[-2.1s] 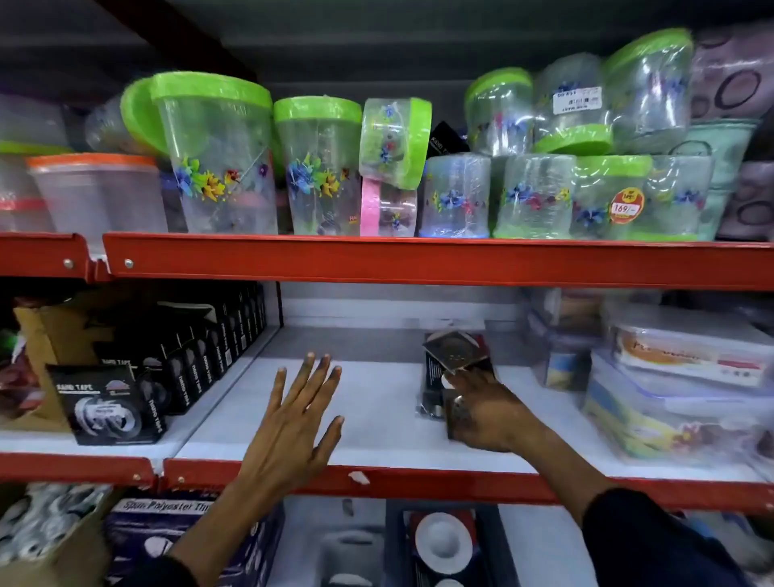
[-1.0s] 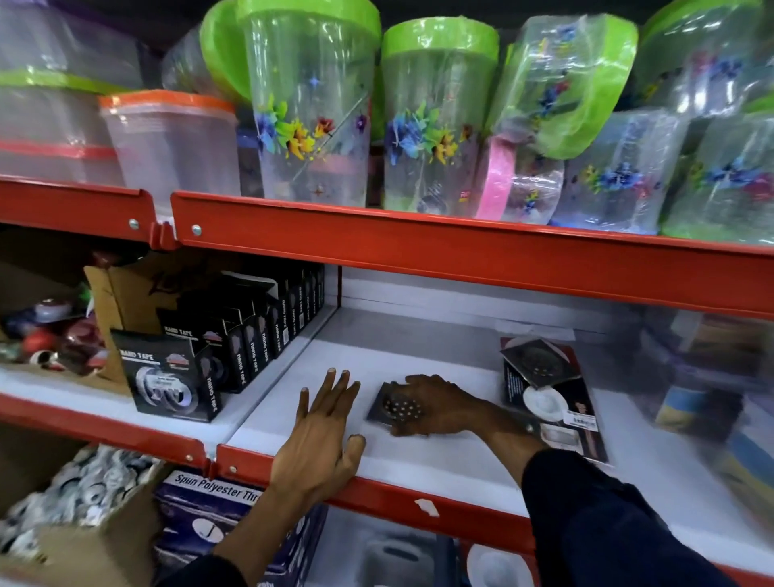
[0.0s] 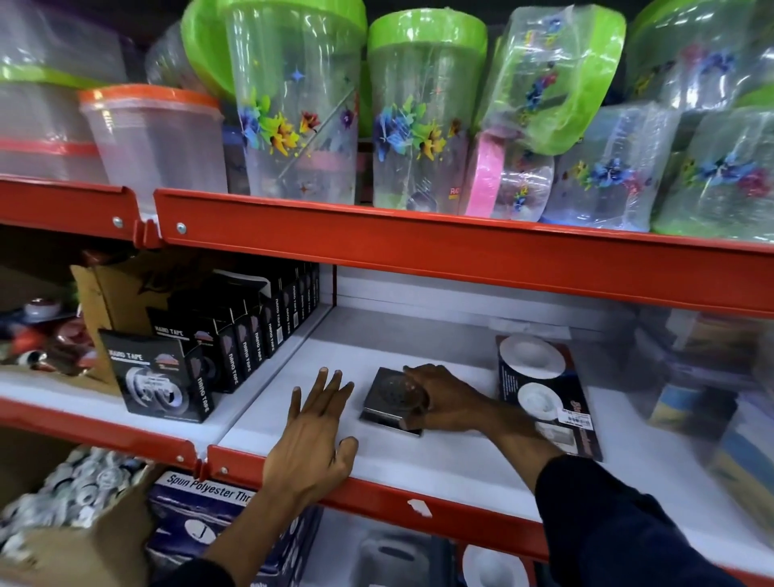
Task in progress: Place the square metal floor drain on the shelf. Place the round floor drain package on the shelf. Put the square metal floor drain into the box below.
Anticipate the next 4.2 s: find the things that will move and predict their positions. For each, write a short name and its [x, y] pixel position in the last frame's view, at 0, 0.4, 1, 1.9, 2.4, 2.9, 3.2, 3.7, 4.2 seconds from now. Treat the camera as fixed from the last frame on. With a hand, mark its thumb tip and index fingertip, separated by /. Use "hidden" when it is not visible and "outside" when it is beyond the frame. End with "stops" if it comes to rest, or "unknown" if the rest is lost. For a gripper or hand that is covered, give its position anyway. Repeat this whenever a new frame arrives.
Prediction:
square metal floor drain: [397, 396] [393, 402] [393, 402] [393, 402] [393, 402] [392, 399] [410, 455] outside outside
round white floor drain package: [542, 391] [542, 391] [549, 393] [559, 434] stops
left hand: [347, 438]/[350, 379] [348, 438]/[349, 379] [514, 415]/[497, 381] [524, 465]/[514, 423] [352, 429]/[348, 378] [344, 435]/[339, 379] [338, 433]/[328, 379] [335, 440]/[329, 383] [334, 441]/[333, 386]
right hand: [403, 427]/[406, 372] [410, 426]/[420, 358] [577, 407]/[606, 400] [602, 493]/[621, 446] [417, 434]/[425, 376] [397, 430]/[409, 369] [418, 514]/[428, 415] outside/[394, 567] outside/[376, 569]

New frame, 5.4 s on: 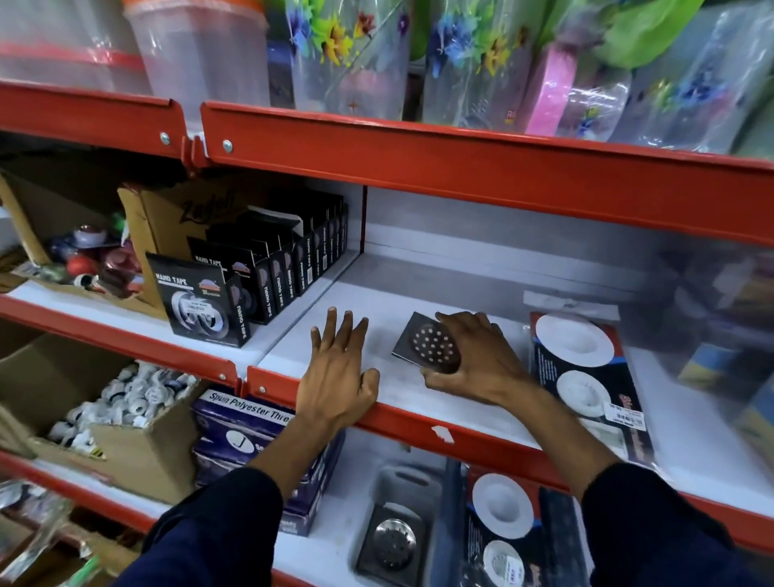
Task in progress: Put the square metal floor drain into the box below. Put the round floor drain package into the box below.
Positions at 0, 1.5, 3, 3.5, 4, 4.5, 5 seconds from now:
square metal floor drain: [429, 344] [400, 551] stops
round white floor drain package: [585, 382] [585, 382] [587, 527] outside [545, 576] stops
left hand: [368, 367]/[359, 318] [367, 372]/[365, 326] [514, 574]/[506, 548] outside [508, 562]/[521, 535] [567, 417]/[541, 380] [554, 418]/[543, 394]
right hand: [424, 377]/[438, 316] [412, 491]/[404, 462] outside outside [617, 573]/[613, 530] [625, 431]/[630, 410] [669, 432]/[687, 409]

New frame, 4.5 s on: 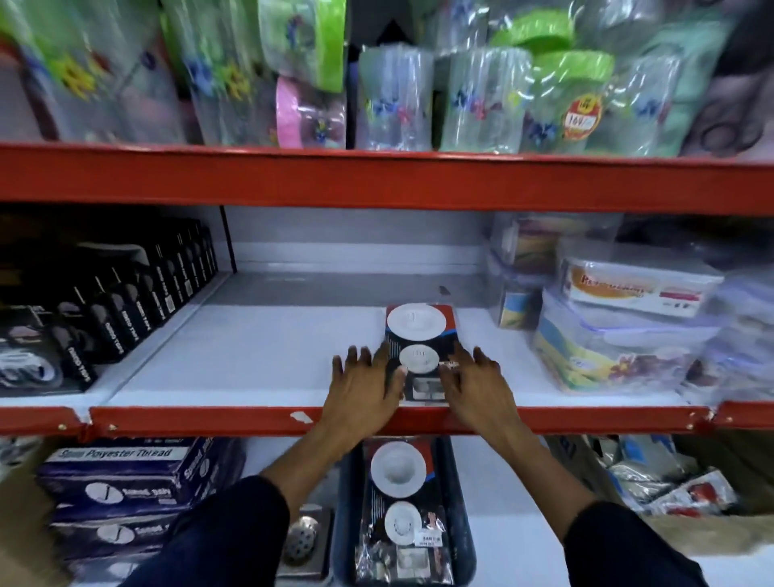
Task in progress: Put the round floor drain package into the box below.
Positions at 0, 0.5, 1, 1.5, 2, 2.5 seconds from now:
round white floor drain package: [420, 350] [424, 347] [415, 486] [410, 516] [405, 500] [407, 503]
left hand: [399, 371]/[383, 347] [384, 374]/[378, 357] [361, 539]/[356, 519] [371, 561]/[366, 532] [375, 546]/[381, 509] [364, 545]/[371, 550]
right hand: [447, 371]/[453, 354] [467, 361]/[477, 340] [468, 544]/[469, 521] [451, 555]/[455, 528] [447, 547]/[426, 513] [435, 553]/[420, 526]

